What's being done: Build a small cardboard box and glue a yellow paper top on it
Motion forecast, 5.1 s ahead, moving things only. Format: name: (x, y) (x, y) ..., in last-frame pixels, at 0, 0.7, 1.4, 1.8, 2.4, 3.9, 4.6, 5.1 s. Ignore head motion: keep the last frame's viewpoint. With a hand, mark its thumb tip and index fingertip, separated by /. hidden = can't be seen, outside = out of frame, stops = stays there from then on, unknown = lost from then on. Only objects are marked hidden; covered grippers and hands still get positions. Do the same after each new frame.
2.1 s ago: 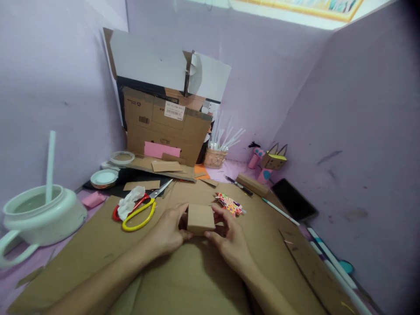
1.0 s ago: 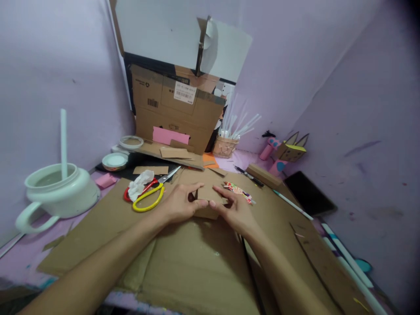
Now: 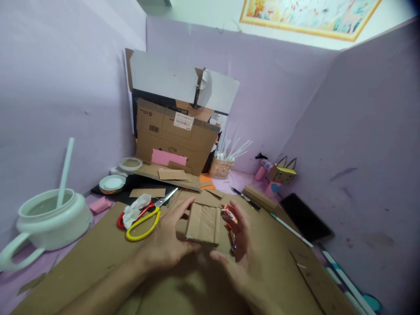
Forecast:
small cardboard box: (203, 225) (208, 246) (209, 255) (208, 251) (211, 227) (209, 238) (202, 232) (204, 230)
left hand: (202, 245)/(196, 199) (200, 261)/(202, 224) (200, 271)/(209, 231) (196, 262)/(207, 227) (200, 238)/(200, 203) (195, 212)/(199, 212) (192, 215)/(194, 217) unknown
right hand: (212, 250)/(229, 210) (205, 274)/(213, 226) (209, 278)/(211, 234) (205, 278)/(211, 225) (207, 248)/(213, 225) (200, 265)/(214, 210) (199, 254)/(211, 213) unknown

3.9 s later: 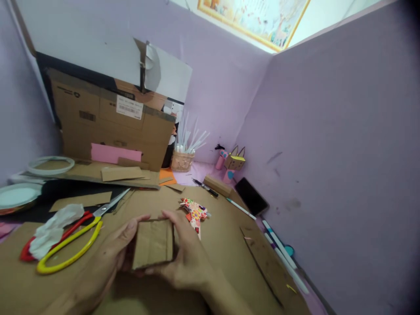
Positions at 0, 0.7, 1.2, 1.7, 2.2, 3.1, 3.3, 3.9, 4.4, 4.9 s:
small cardboard box: (154, 244) (150, 238) (153, 234) (155, 231) (157, 228) (150, 237) (152, 234) (154, 222) (149, 219) (161, 236)
left hand: (135, 218)/(148, 215) (136, 222)/(143, 222) unknown
right hand: (138, 281)/(160, 210) (144, 264)/(162, 213) unknown

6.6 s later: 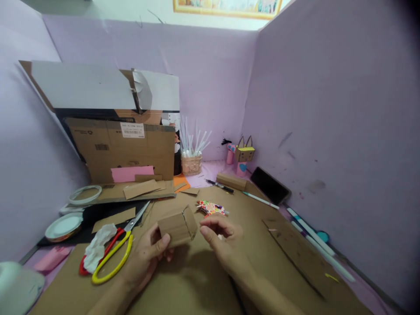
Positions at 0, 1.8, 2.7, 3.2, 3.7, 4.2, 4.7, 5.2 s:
small cardboard box: (177, 227) (171, 239) (173, 236) (181, 236) (174, 228) (180, 225) (184, 224) (171, 223)
left hand: (172, 234)/(174, 225) (173, 244)/(160, 221) (167, 250)/(168, 223) (173, 254)/(178, 230) (166, 244)/(174, 227) (167, 248)/(184, 236) (169, 245)/(185, 231) (167, 225)/(166, 228)
right hand: (202, 228)/(200, 229) (201, 231)/(197, 224) (223, 212)/(225, 233) (195, 232)/(193, 239) unknown

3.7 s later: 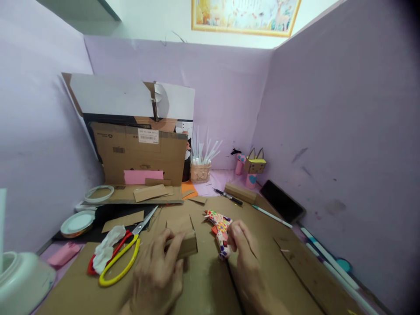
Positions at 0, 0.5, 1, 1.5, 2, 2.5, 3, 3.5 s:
small cardboard box: (183, 236) (189, 234) (193, 233) (180, 231) (178, 229) (154, 215) (151, 214) (152, 224)
left hand: (174, 253)/(183, 235) (175, 257)/(193, 245) (177, 253)/(193, 241) (176, 232)/(174, 235) (173, 231)/(175, 238) (151, 219)/(154, 222) (144, 221)/(149, 223) (148, 222)/(152, 227)

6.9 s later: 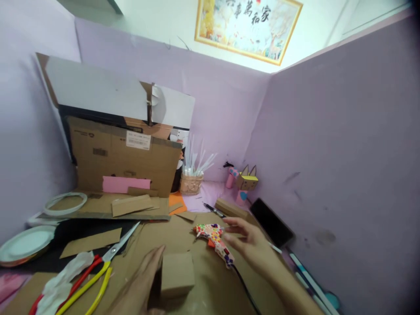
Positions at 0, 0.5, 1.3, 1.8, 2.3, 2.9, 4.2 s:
red and yellow scissors: (97, 270) (97, 270) (97, 281) outside stops
black sheet: (74, 235) (74, 235) (74, 235) (71, 241) (80, 231) (108, 213) (110, 199)
short cardboard strip: (92, 242) (92, 242) (92, 242) (92, 242) (102, 230) hidden hidden
long flat cardboard panel: (112, 208) (112, 208) (112, 208) (112, 208) (103, 210) (96, 203) (144, 196)
left hand: (154, 304)/(165, 248) (137, 287)/(147, 278) (51, 314)/(71, 290) (48, 298)/(60, 297) (77, 251)/(87, 240) (90, 225)/(85, 224) (88, 207)/(84, 206)
right hand: (226, 236)/(222, 223) (169, 212)/(167, 212) (132, 237)/(123, 239) (123, 245)/(117, 242) (116, 228)/(115, 230) (122, 207)/(118, 208) (138, 239)/(126, 234)

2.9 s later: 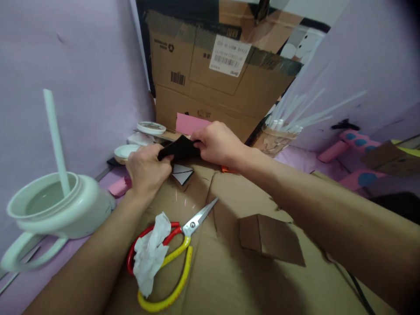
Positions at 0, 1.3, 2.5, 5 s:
black sheet: (179, 149) (179, 136) (179, 141) (171, 145)
long flat cardboard panel: (171, 136) (213, 140) (216, 144) (204, 138)
left hand: (170, 155)/(165, 153) (166, 136)/(161, 135) (166, 140)/(160, 138) (193, 168)/(191, 168)
right hand: (199, 145)/(193, 145) (210, 182)/(197, 174) (192, 148)/(192, 151) (199, 144)/(197, 147)

